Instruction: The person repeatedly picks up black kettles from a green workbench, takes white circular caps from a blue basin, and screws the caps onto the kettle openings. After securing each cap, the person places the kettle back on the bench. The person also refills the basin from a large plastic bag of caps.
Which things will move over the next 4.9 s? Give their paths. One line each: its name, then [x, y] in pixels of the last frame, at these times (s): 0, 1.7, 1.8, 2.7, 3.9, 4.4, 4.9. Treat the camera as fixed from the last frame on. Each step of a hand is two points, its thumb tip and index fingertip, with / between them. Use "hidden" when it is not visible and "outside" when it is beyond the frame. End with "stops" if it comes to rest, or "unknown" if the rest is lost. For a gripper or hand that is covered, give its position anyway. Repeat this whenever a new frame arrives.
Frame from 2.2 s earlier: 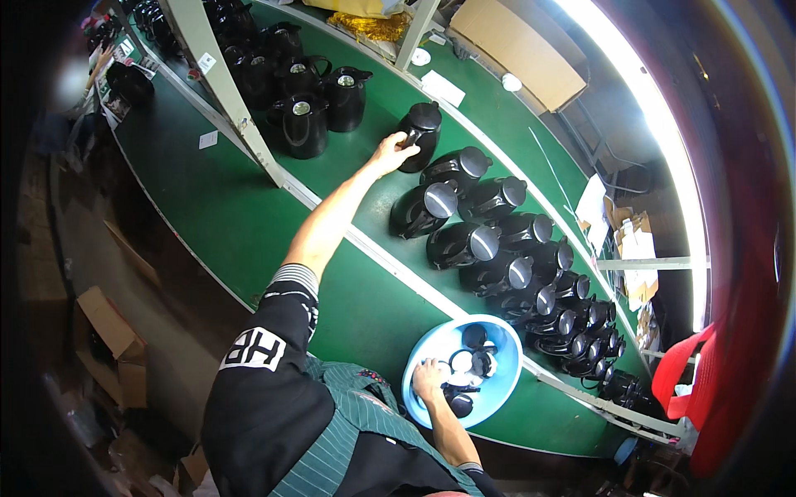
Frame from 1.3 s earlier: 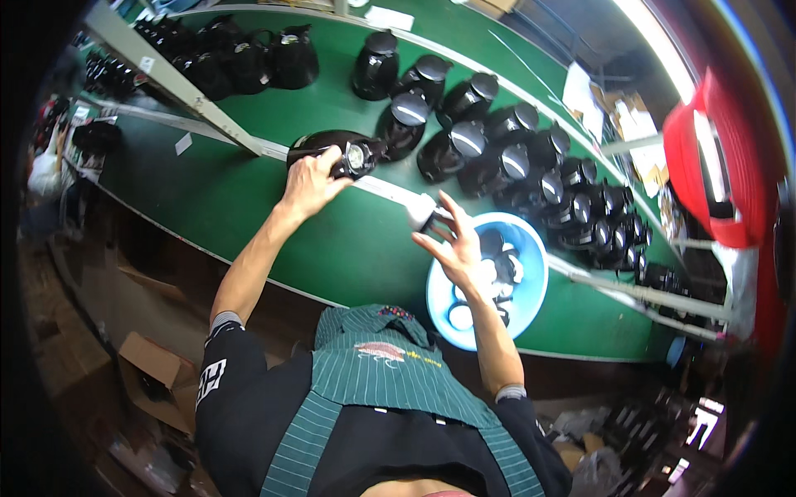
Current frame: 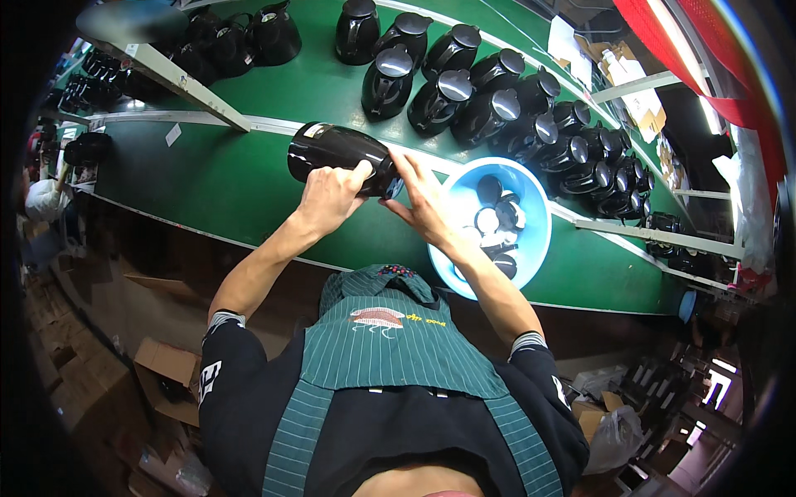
black kettle: [342, 158] [340, 79] stops
black kettle: [275, 35] [270, 51] [267, 55] [344, 155] [357, 182] [348, 176] [279, 91]
black and white cap: [392, 178] [340, 57] stops
black and white cap: hidden hidden hidden [397, 175] [406, 200] [392, 213] [286, 69]
left hand: [361, 197]/[360, 175] [283, 58]/[263, 59] [285, 60]/[266, 65] [365, 202]/[348, 201] [367, 215]/[362, 201] [369, 219]/[365, 221] [292, 100]/[273, 109]
right hand: [381, 198]/[406, 149] [472, 197]/[486, 187] [470, 197]/[484, 187] [394, 194]/[415, 155] [404, 210]/[427, 184] [402, 199]/[394, 214] [460, 254]/[479, 229]

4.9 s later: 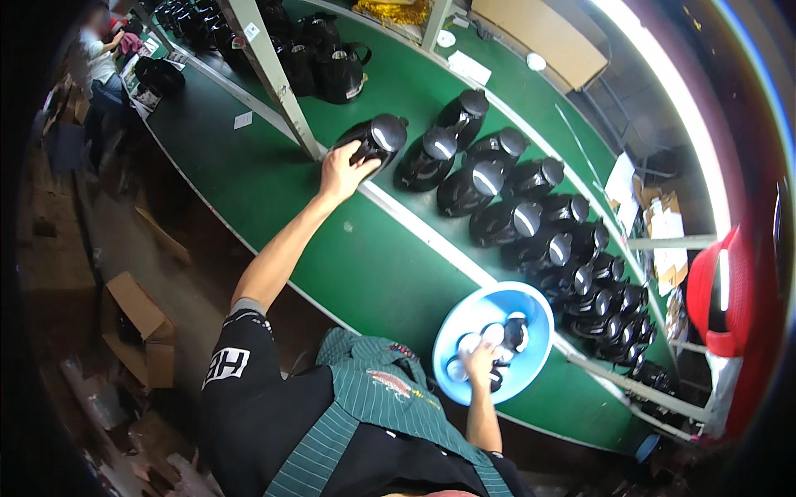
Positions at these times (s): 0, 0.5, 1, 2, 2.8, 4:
black kettle: [369, 145] [427, 80] [433, 88] stops
black kettle: [338, 73] [338, 73] [338, 73] [373, 229] [388, 256] [362, 219]
black and white cap: [388, 132] [430, 62] [443, 69] stops
black and white cap: hidden hidden hidden [418, 250] [433, 289] [391, 231]
left hand: [378, 162]/[357, 161] [438, 89]/[422, 94] [366, 37]/[353, 49] [383, 266]/[376, 255] [392, 289]/[395, 279] [364, 248]/[356, 239]
right hand: [460, 353]/[485, 338] [454, 359]/[474, 336] [460, 350]/[476, 333] [399, 263]/[434, 218] [440, 288]/[441, 302] [443, 300]/[431, 303]

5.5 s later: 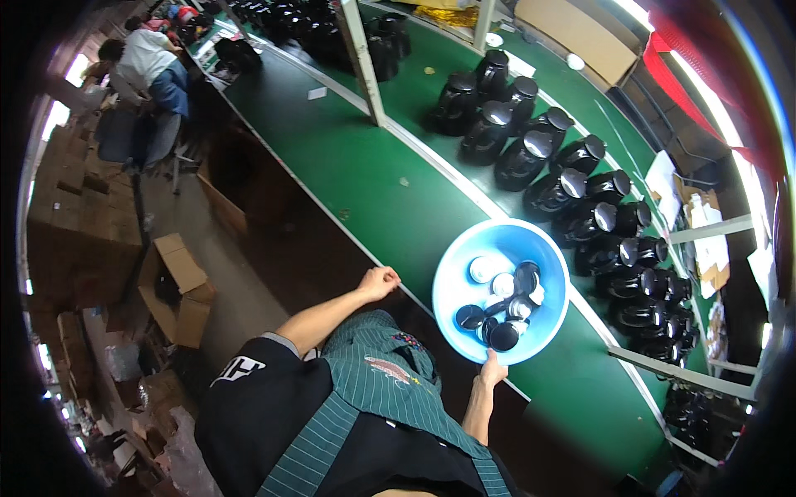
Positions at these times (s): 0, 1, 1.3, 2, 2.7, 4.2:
black kettle: [383, 58] [383, 58] [383, 58] [383, 58] [307, 78] [316, 94]
blue plastic basin: [500, 291] [421, 197] [438, 208] [416, 184] stops
black and white cap: hidden hidden hidden [421, 186] [317, 83] [320, 119]
left hand: [399, 280]/[396, 280] [259, 253]/[258, 255] [279, 205]/[279, 205] [359, 68]/[353, 46] [301, 97]/[300, 88] [304, 115]/[304, 112]
right hand: [489, 349]/[499, 347] [404, 217]/[428, 207] [405, 206]/[424, 194] [429, 176]/[438, 185] [309, 99]/[328, 67] [319, 109]/[330, 125]

